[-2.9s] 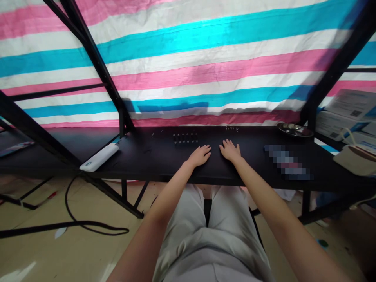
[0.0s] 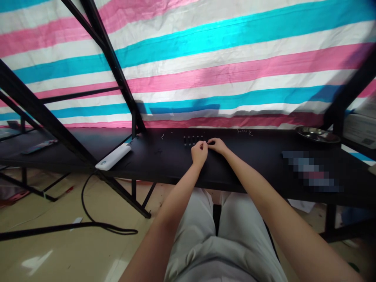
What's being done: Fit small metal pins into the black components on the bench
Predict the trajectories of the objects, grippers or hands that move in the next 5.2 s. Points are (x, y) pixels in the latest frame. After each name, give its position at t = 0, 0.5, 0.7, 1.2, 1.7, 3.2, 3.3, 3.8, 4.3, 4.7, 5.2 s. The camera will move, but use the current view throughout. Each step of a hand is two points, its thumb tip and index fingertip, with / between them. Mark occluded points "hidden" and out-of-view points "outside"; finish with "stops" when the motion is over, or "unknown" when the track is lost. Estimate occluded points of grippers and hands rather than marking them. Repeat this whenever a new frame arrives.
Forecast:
small black cylindrical component with metal ends: (207, 142) (207, 141) (207, 141) (206, 141) (213, 146) (220, 146) (219, 144) (217, 150) (242, 139) (245, 137) (247, 138)
left hand: (204, 142)/(207, 147) (194, 143)/(197, 143) (194, 142)/(197, 143) (196, 142)/(199, 143) (212, 147)/(211, 148) (207, 145)/(208, 143) (210, 147)/(210, 145) (215, 150)/(216, 149) stops
right hand: (207, 146)/(207, 144) (206, 147)/(206, 139) (205, 148)/(206, 136) (204, 147)/(203, 137) (213, 153)/(211, 141) (222, 147)/(220, 147) (222, 146)/(220, 146) (217, 154)/(216, 154) (239, 140)/(241, 141) (243, 140)/(245, 140) (245, 142)/(245, 141)

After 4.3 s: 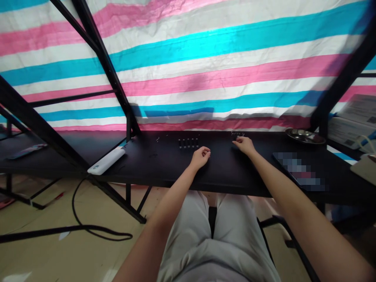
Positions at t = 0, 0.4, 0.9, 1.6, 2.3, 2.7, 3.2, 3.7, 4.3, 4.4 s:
small black cylindrical component with metal ends: (197, 143) (197, 143) (197, 143) (197, 143) (198, 146) (209, 150) (210, 148) (213, 147) (209, 148) (209, 148)
left hand: (210, 153)/(210, 152) (209, 154)/(211, 154) (209, 155)/(211, 154) (192, 145)/(194, 147) (192, 145)/(194, 146) (210, 150)/(207, 145) (205, 149)/(208, 146) (208, 148)/(209, 148) (202, 146)/(205, 151) (202, 146)/(205, 151)
right hand: (233, 142)/(235, 143) (237, 142)/(238, 142) (239, 144)/(239, 144) (219, 149)/(220, 148) (199, 148)/(200, 148) (213, 154)/(213, 154) (215, 148)/(213, 149) (217, 143)/(218, 151) (213, 146)/(214, 152) (213, 146)/(213, 151)

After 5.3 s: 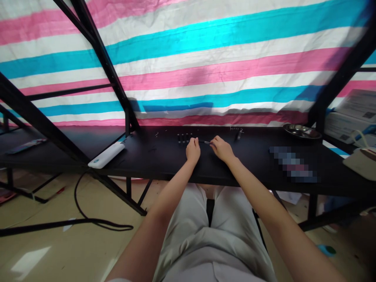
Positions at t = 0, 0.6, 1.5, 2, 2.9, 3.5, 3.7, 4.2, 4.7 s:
small black cylindrical component with metal ends: (207, 143) (209, 146) (237, 137) stops
left hand: (197, 139)/(199, 145) (206, 144)/(208, 145) (203, 144)/(205, 144) (203, 145)/(206, 144) (203, 145)/(205, 144) (203, 146)/(206, 145) (203, 143)/(205, 141) (191, 138)/(196, 131) (191, 137)/(196, 139)
right hand: (211, 144)/(210, 144) (210, 148)/(207, 147) (236, 140)/(238, 141) (235, 139)/(237, 140) (237, 141)/(240, 141) (221, 141)/(219, 141) (217, 145)/(214, 144) stops

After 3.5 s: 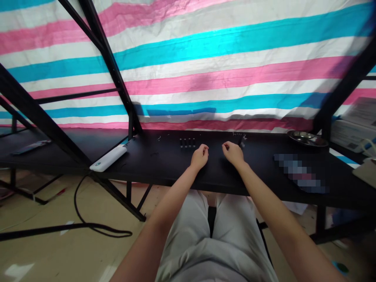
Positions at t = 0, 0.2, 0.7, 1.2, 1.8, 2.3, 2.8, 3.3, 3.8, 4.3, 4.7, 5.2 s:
small black cylindrical component with metal ends: (194, 143) (194, 143) (194, 143) (196, 143) (216, 148) (217, 149) (217, 148) (215, 149) (213, 149) (213, 149) (214, 151) (225, 148)
left hand: (206, 151)/(209, 150) (205, 148)/(208, 146) (193, 143)/(199, 136) (194, 141)/(198, 143) (211, 146)/(212, 145) (212, 150)/(213, 148) (213, 148)/(213, 148) (210, 146)/(210, 152) (207, 145)/(208, 152) (207, 147)/(208, 150) (211, 151)/(213, 150) (211, 151)/(212, 148)
right hand: (224, 146)/(222, 146) (220, 151)/(217, 149) (218, 152)/(215, 150) (219, 152)/(215, 150) (221, 146)/(220, 150) (222, 146)/(221, 153) (222, 146)/(221, 153) (220, 147)/(219, 153) (219, 149)/(217, 149) (217, 151)/(215, 150) (216, 152)/(214, 151) (224, 150)/(224, 150)

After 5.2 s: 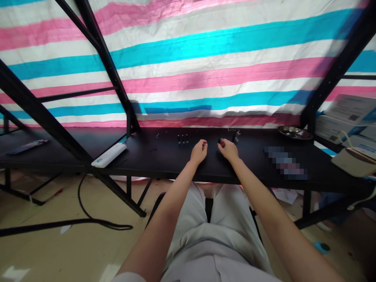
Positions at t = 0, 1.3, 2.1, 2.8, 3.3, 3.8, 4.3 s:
small black cylindrical component with metal ends: (220, 142) hidden (238, 141) stops
small black cylindrical component with metal ends: (187, 139) (187, 139) (187, 139) (187, 139) (187, 139) (207, 140) (209, 142)
left hand: (207, 145)/(208, 143) (205, 147)/(207, 145) (204, 147)/(207, 145) (189, 133)/(190, 126) (186, 138)/(190, 137) (202, 137)/(204, 137) (205, 142)/(206, 140)

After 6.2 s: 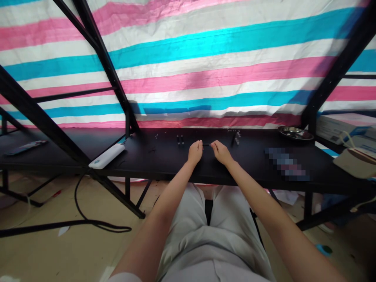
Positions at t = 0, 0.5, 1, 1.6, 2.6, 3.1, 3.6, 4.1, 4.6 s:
small black cylindrical component with metal ends: (206, 145) (207, 144) (208, 144) (208, 145) (234, 142) (235, 142) (238, 144) (238, 144) (240, 140)
left hand: (201, 141)/(202, 150) (199, 140)/(201, 150) (200, 141)/(201, 149) (204, 147)/(206, 145) stops
right hand: (212, 144)/(212, 149) (213, 144)/(211, 145) (211, 146)/(209, 143) (212, 147)/(211, 146) (232, 145)/(232, 145) (232, 145)/(233, 146) (236, 146)/(238, 147) (235, 146)/(239, 147) (237, 140)/(239, 136)

